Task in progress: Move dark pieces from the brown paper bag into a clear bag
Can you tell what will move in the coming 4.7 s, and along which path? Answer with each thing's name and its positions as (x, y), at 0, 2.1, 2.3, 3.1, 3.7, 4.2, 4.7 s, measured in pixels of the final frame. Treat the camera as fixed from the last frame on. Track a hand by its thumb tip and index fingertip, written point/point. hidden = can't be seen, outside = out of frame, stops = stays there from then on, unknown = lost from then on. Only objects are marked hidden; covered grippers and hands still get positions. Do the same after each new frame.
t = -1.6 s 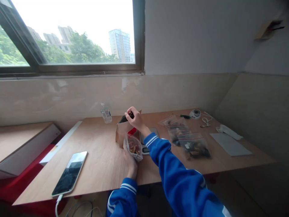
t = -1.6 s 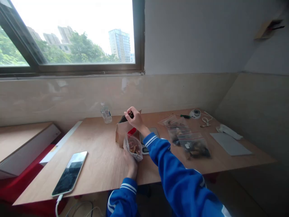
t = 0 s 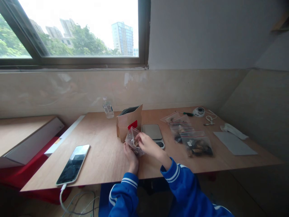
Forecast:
handful of dark dried pieces: hidden hidden hidden (134, 144) (139, 144) (140, 137) (136, 112)
right hand: (140, 142)/(134, 141) (123, 112)/(118, 110) (128, 113)/(122, 108) (134, 152)/(130, 149) (136, 150)/(134, 148) (136, 141)/(131, 139) (138, 112)/(134, 109)

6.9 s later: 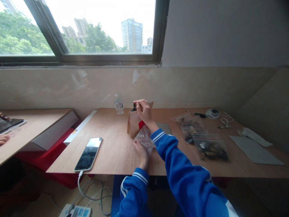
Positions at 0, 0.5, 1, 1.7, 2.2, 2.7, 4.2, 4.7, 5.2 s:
crumpled clear plastic bag: (144, 139) (145, 139) (146, 139) (147, 139) (146, 137) (150, 145) (135, 152) (132, 151) (131, 147)
left hand: (138, 140)/(138, 140) (138, 140)/(139, 141) (137, 139)/(139, 140) (138, 139)/(139, 141) (138, 139)/(138, 139) (140, 140)/(139, 139) (129, 139)/(130, 141) (136, 153)/(134, 143) (134, 148)/(132, 139)
right hand: (138, 103)/(135, 103) (138, 101)/(137, 103) (139, 103)/(139, 108) (134, 106)/(135, 108) (149, 135)/(151, 130) (150, 133)/(151, 133) (180, 132)/(172, 135) (215, 144)/(210, 141) (213, 146)/(207, 143)

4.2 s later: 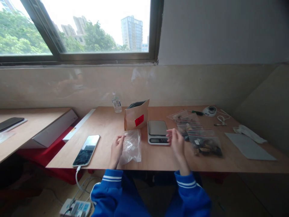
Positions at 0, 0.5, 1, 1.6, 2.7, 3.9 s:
crumpled clear plastic bag: (131, 148) (128, 147) (127, 144) (127, 146) (122, 148) (122, 148)
clear zip bag of dark pieces: (203, 143) (203, 143) (203, 143) (201, 146) (141, 139) (141, 131)
left hand: (125, 136)/(126, 138) (132, 149)/(131, 140) (131, 145)/(129, 136) (133, 150)/(132, 140) (143, 142)/(146, 140) (133, 129)/(142, 127)
right hand: (174, 129)/(167, 132) (210, 140)/(206, 138) (207, 143)/(203, 140) (199, 140)/(201, 141) (146, 146)/(144, 143) (151, 122)/(152, 123)

